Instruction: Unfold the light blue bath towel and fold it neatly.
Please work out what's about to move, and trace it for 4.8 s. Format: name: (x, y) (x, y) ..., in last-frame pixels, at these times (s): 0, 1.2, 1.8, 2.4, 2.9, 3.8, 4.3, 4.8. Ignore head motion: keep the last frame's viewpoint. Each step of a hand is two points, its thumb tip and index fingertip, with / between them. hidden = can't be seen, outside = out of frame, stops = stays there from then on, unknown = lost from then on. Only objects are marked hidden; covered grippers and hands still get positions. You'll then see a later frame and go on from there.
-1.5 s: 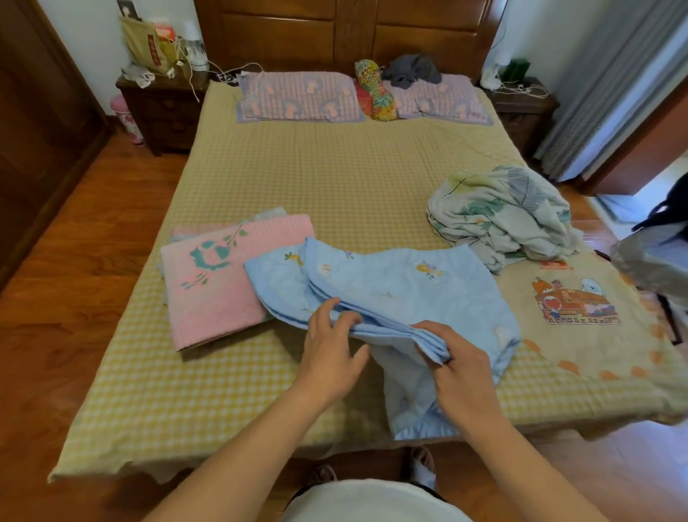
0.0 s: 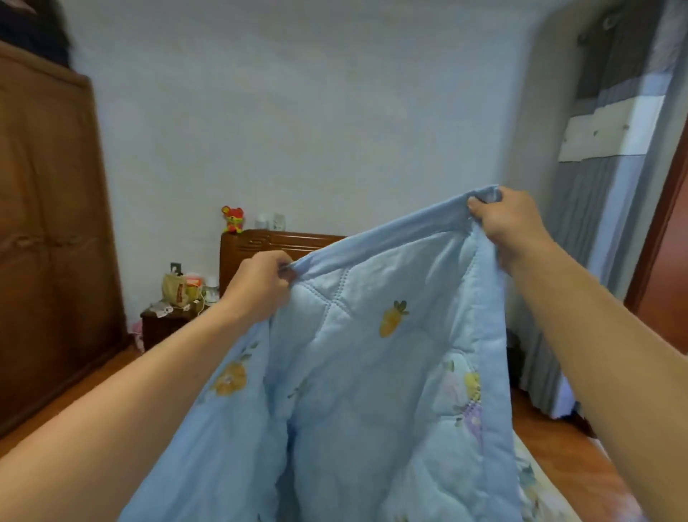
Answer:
light blue quilted bath towel: (360, 387) (380, 378) (365, 363) outside outside outside outside outside
left hand: (289, 271)/(292, 278) (284, 272)/(294, 247) (225, 278)/(232, 272) outside outside outside outside outside
right hand: (467, 201)/(472, 209) (478, 244)/(475, 234) (501, 227)/(505, 230) (542, 520)/outside outside outside outside outside

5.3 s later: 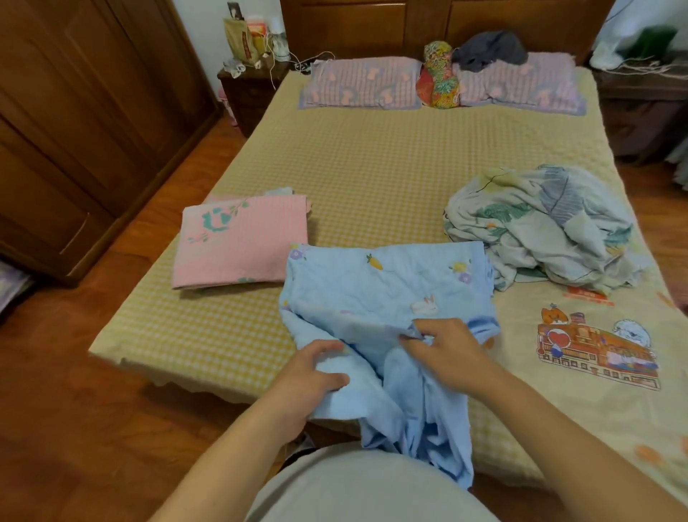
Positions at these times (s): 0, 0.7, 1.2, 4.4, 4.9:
light blue quilted bath towel: (389, 328) (385, 337) (381, 319) hidden (379, 360)
left hand: (350, 378)/(349, 352) (249, 348)/(260, 351) (343, 353)/(354, 338) unknown
right hand: (403, 335)/(431, 352) (436, 316)/(459, 340) (372, 342)/(382, 351) unknown

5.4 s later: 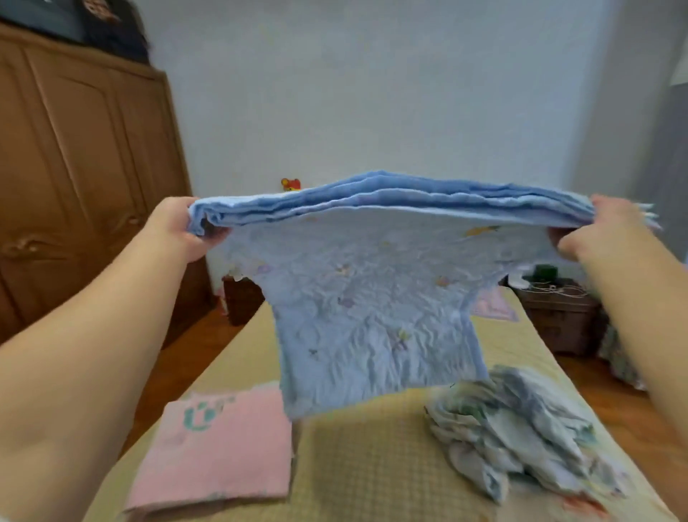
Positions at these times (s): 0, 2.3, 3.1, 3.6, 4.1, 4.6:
light blue quilted bath towel: (382, 280) hidden outside outside outside outside

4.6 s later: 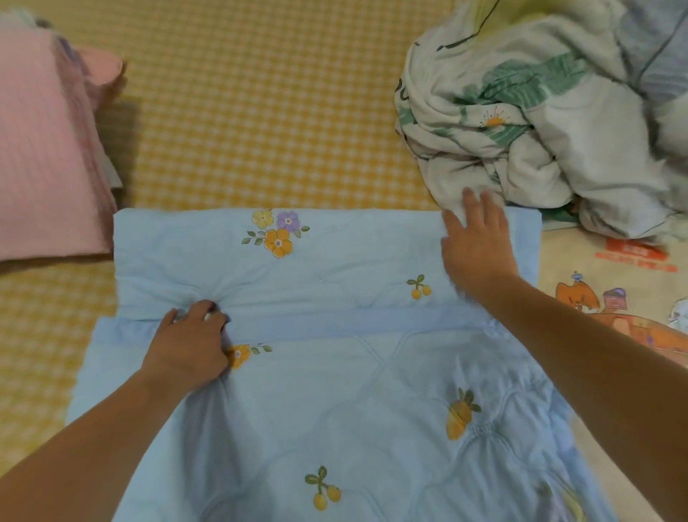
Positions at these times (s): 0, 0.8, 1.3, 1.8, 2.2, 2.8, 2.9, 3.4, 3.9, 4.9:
light blue quilted bath towel: (339, 371) (330, 333) (342, 326) (332, 346) stops
left hand: (224, 347)/(227, 314) (174, 243)/(172, 230) (181, 212)/(179, 189) (217, 263)/(198, 239) (291, 258)/(284, 225) (329, 322)/(321, 285) (334, 321)/(323, 286) (330, 413)/(312, 368) (342, 426)/(334, 373) (104, 464)/(80, 417)
right hand: (444, 239)/(446, 216) (481, 234)/(478, 228) (479, 220)/(481, 202) (373, 240)/(392, 210) (383, 242)/(401, 213) (434, 269)/(454, 238) (429, 267)/(448, 238) (443, 386)/(465, 351) (468, 385)/(498, 349) (311, 355)/(338, 316)

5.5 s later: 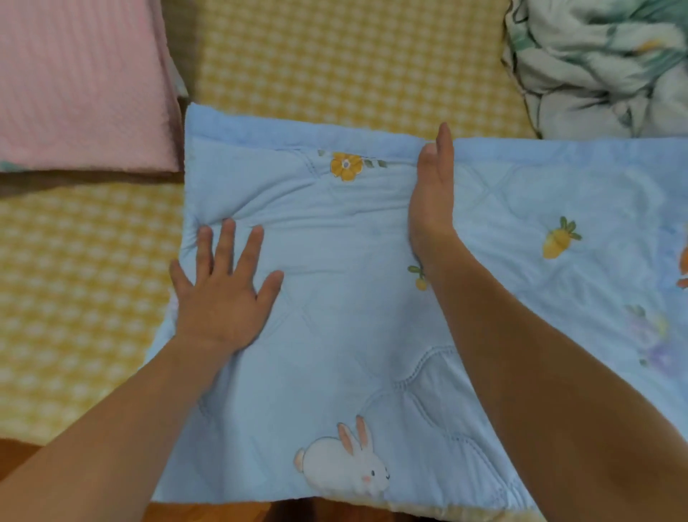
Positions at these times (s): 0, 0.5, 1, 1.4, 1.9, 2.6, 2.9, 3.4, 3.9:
light blue quilted bath towel: (419, 317) (419, 317) (419, 319) (619, 313) (612, 335) (645, 328) (645, 328) (631, 326) (362, 260)
left hand: (275, 270)/(254, 230) (279, 272)/(258, 230) (197, 323)/(213, 339) outside/(685, 139) (610, 361)/(583, 315) (578, 345)/(557, 290) (578, 339)/(563, 287) (602, 427)/(525, 385) (271, 282)/(250, 230)
right hand: (428, 150)/(440, 133) (407, 376)/(417, 337) (396, 382)/(408, 350) outside/(665, 255) outside/(673, 219) outside (642, 358)/(647, 315) (679, 363)/(661, 359) (330, 368)/(343, 408)

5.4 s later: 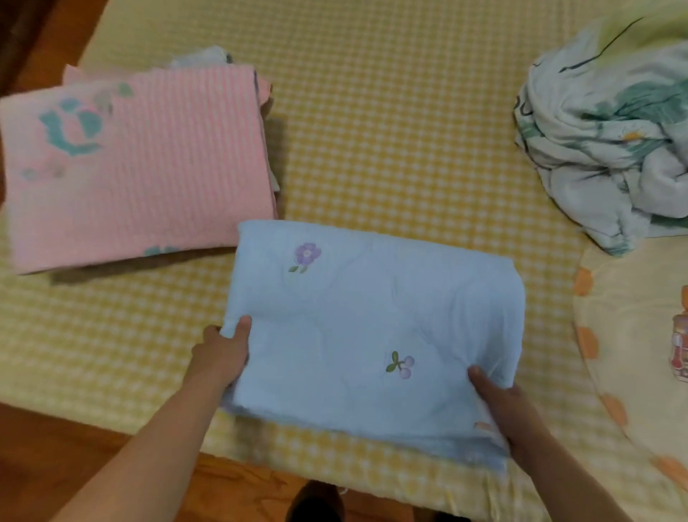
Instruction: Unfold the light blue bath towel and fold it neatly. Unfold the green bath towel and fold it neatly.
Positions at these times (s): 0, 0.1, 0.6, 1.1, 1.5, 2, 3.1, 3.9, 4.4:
light blue quilted bath towel: (371, 334) (373, 332) (380, 340) (170, 185) (138, 176) stops
white and green leaf-print bath towel: (613, 135) (613, 135) (613, 135) (613, 135) (613, 135) (613, 135) (613, 135) outside outside
left hand: (246, 316)/(221, 335) (243, 322)/(220, 330) (206, 344)/(224, 349) outside outside (46, 153)/(69, 166) (650, 264)/(650, 230) outside unknown
right hand: (474, 375)/(466, 382) (474, 367)/(470, 379) (553, 404)/(526, 389) (227, 77)/(246, 114) (139, 49)/(223, 55) (282, 90)/(305, 85) outside outside outside

